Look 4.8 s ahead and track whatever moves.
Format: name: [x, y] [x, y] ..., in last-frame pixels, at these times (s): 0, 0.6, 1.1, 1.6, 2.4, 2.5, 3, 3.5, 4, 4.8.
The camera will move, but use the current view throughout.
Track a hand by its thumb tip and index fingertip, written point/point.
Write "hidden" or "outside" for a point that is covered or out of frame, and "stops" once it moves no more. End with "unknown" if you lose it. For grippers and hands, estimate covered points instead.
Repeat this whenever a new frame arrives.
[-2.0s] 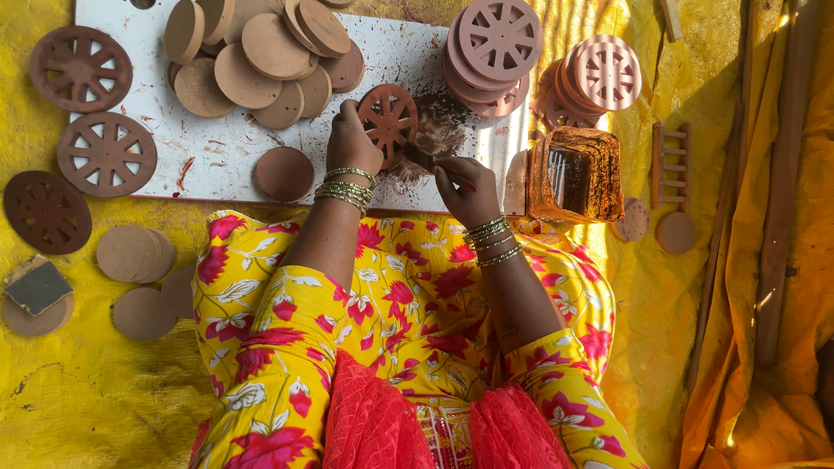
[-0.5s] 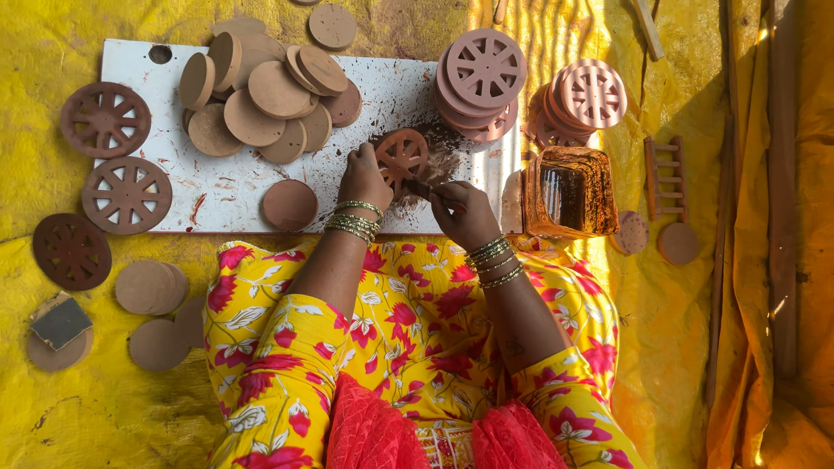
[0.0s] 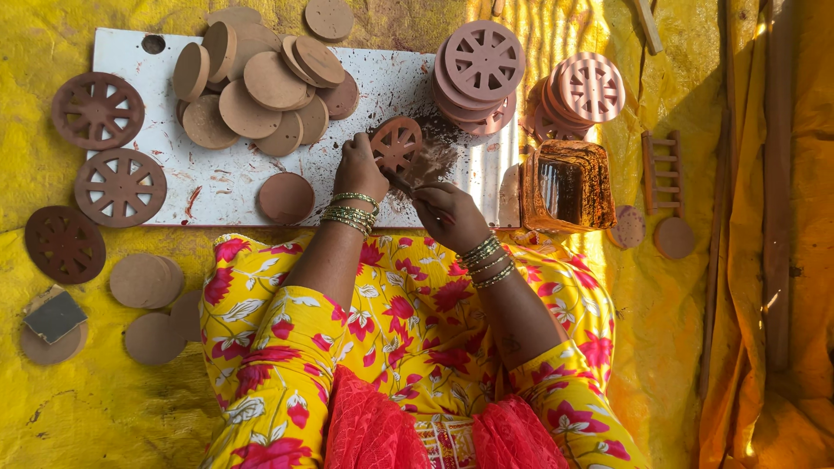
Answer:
paintbrush with red-tipped handle: [414, 195] [425, 182] [443, 173] [430, 182] [420, 191] [416, 189] [413, 193] [413, 195] [422, 186] [426, 177]
left hand: [379, 173]/[366, 146] [375, 171]/[360, 145] [369, 157]/[362, 138] [367, 138]/[358, 120] [368, 166]/[364, 117] [367, 165]/[363, 117] [369, 168]/[366, 118] stops
right hand: [417, 207]/[417, 196] [432, 182]/[431, 176] [448, 173]/[446, 168] [436, 185]/[433, 178] [421, 191]/[421, 185] [420, 191]/[418, 184] [410, 193]/[411, 187] [412, 197]/[412, 189] [423, 185]/[423, 181] [428, 177]/[428, 173]

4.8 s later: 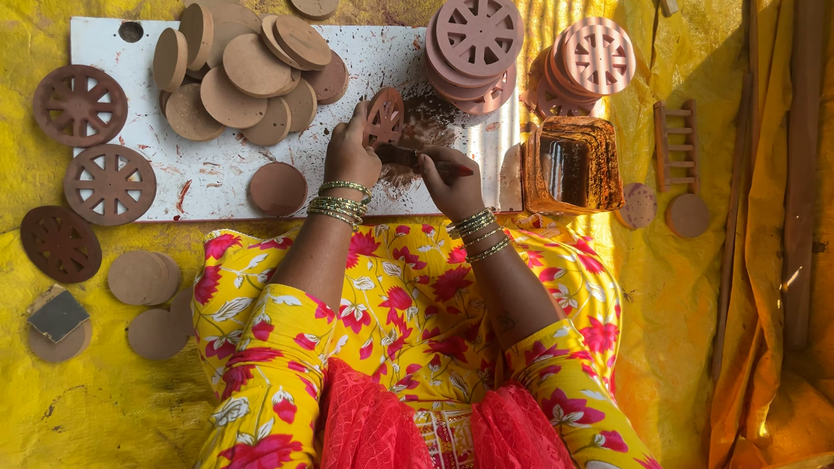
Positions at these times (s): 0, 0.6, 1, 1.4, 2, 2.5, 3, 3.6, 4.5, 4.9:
reddish-brown spoked wooden wheel: [383, 122] [374, 121] [367, 128] [368, 123] [377, 120] [365, 120] [374, 124] [390, 126] [387, 132] [383, 129]
paintbrush with red-tipped handle: [421, 160] [416, 163] [415, 167] [429, 157] [428, 158] [435, 171] [422, 164] [421, 167] [426, 171] [424, 173]
left hand: [366, 151]/[361, 102] [358, 145]/[346, 98] [351, 145]/[331, 94] [352, 134]/[350, 114] [356, 145]/[346, 98] [354, 135]/[341, 123] [365, 147]/[347, 130] [372, 160]/[360, 134] [370, 159]/[354, 132] [368, 156]/[351, 130]
right hand: [423, 160]/[423, 155] [420, 163]/[420, 159] [419, 169]/[418, 165] [434, 155]/[435, 153] [431, 160]/[433, 154] [436, 169]/[445, 174] [424, 165]/[427, 165] [415, 168]/[418, 163] [421, 175]/[426, 171] [420, 175]/[424, 170]

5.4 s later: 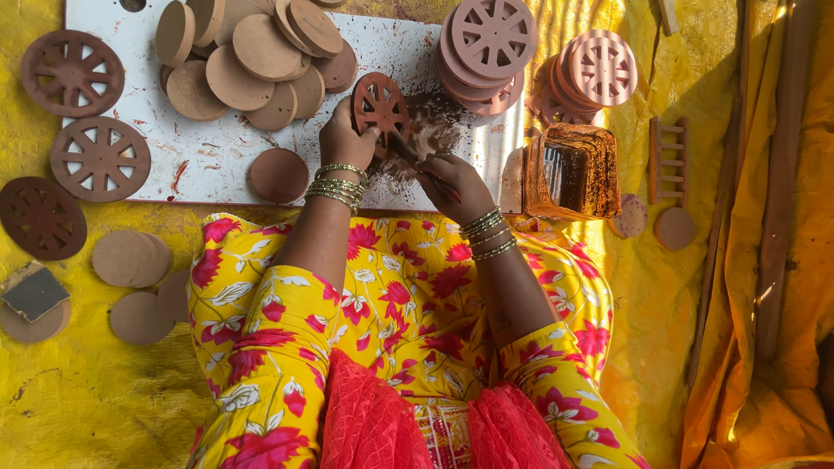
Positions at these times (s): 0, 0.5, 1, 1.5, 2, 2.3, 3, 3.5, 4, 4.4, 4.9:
reddish-brown spoked wooden wheel: [380, 112] [379, 116] [379, 117] [381, 119] [386, 120] [386, 122] [385, 136] [384, 139] [391, 125] stops
paintbrush with red-tipped handle: [420, 164] [419, 159] [423, 168] [415, 171] [421, 169] [420, 170] [420, 172] [418, 171] [432, 164] [443, 162] [441, 164]
left hand: [376, 129]/[359, 95] [365, 142]/[340, 85] [365, 145]/[339, 88] [368, 148]/[342, 89] [374, 150]/[354, 90] [371, 152]/[352, 92] [363, 155]/[343, 103] [362, 156]/[341, 107] [369, 132]/[367, 115] [367, 139]/[357, 121] [376, 147]/[360, 126]
right hand: [420, 179]/[420, 168] [425, 178]/[424, 167] [423, 180]/[423, 169] [415, 182]/[415, 172] [423, 182]/[420, 171] [423, 186]/[421, 172] [419, 179]/[420, 171] [415, 177]/[418, 169] [432, 170]/[433, 162] [442, 162]/[443, 158] [439, 162]/[441, 160]

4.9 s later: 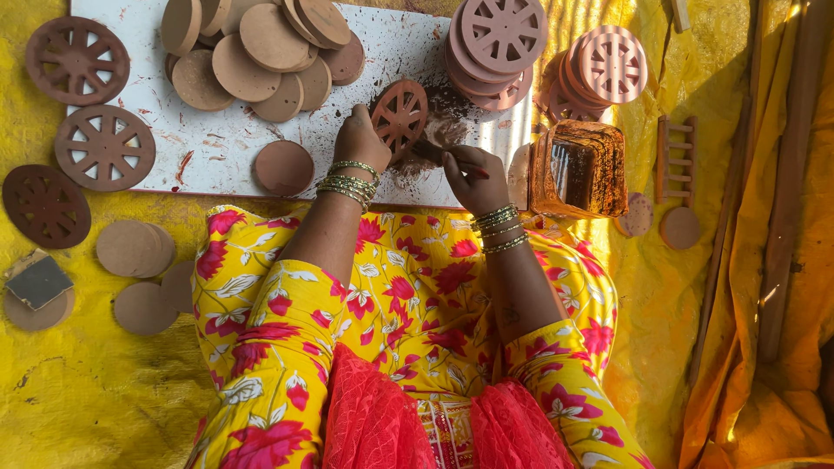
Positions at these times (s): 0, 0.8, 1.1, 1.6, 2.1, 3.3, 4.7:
left hand: [382, 141]/[366, 120] [387, 146]/[376, 118] [389, 148]/[376, 120] [385, 143]/[373, 117] [380, 136]/[366, 96] [369, 138]/[347, 98] [385, 147]/[379, 114]
right hand: [445, 157]/[447, 155] [437, 162]/[439, 156] [428, 160]/[429, 157] [429, 168]/[429, 163] [430, 165]/[429, 155] [430, 170]/[431, 162] [432, 157]/[434, 155]

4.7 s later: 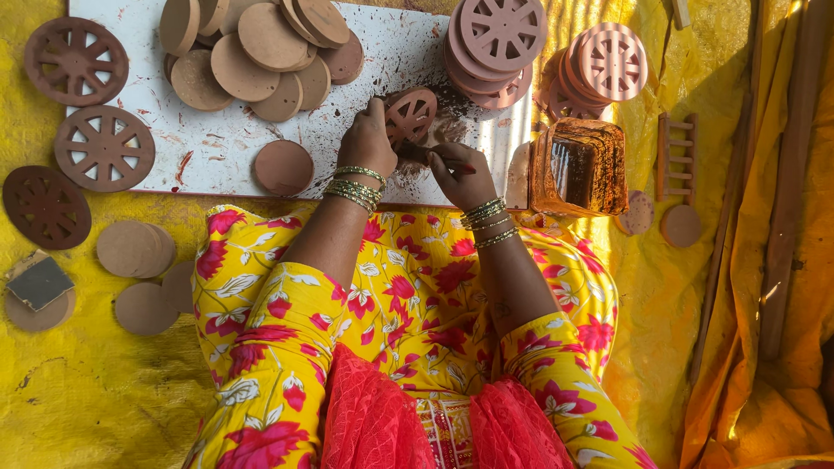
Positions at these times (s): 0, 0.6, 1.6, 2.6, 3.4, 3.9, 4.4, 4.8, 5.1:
reddish-brown spoked wooden wheel: [408, 120] [405, 118] [392, 110] [387, 116] [389, 117] [388, 117] [394, 118] [379, 105] [391, 114]
paintbrush with red-tipped handle: [434, 159] [437, 159] [427, 163] [421, 162] [420, 166] [430, 161] [447, 157] [446, 161] [456, 158]
left hand: [385, 146]/[378, 113] [383, 145]/[372, 110] [376, 134]/[365, 105] [371, 135]/[347, 88] [374, 142]/[351, 92] [374, 142]/[351, 93] [378, 139]/[361, 110] [371, 137]/[349, 106] [380, 140]/[362, 112]
right hand: [431, 156]/[434, 153] [436, 161]/[436, 154] [425, 177]/[424, 165] [418, 173]/[417, 163] [419, 177]/[419, 165] [427, 170]/[426, 160] [448, 155]/[449, 152] [447, 164]/[450, 162] [457, 160]/[459, 156]

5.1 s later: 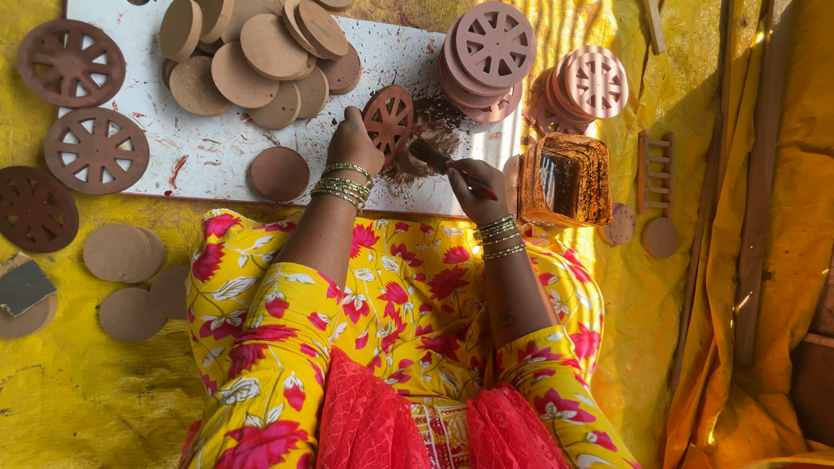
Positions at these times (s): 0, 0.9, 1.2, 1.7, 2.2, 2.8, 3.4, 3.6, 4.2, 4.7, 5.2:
reddish-brown spoked wooden wheel: [386, 125] [406, 126] [408, 126] [409, 126] [403, 116] [387, 120] [393, 122] [402, 126] [389, 106] [394, 117] [383, 118]
paintbrush with red-tipped handle: [450, 168] [437, 165] [437, 167] [436, 166] [430, 164] [424, 171] [439, 164] [433, 163] [447, 173] [430, 169] [418, 170]
left hand: [375, 150]/[358, 122] [385, 155]/[376, 121] [385, 153]/[380, 125] [386, 153]/[381, 124] [386, 145]/[379, 88] [372, 148]/[357, 87] [369, 144]/[373, 90] [374, 148]/[390, 96] [365, 133]/[368, 77] [374, 142]/[366, 98] [366, 139]/[346, 96]
right hand: [451, 170]/[452, 166] [434, 170]/[435, 160] [433, 172]/[433, 164] [433, 171]/[433, 165] [427, 173]/[426, 163] [424, 179]/[423, 169] [437, 165]/[438, 160] [432, 162]/[434, 158] [451, 171]/[447, 170] [433, 177]/[430, 168] [418, 180]/[414, 170]

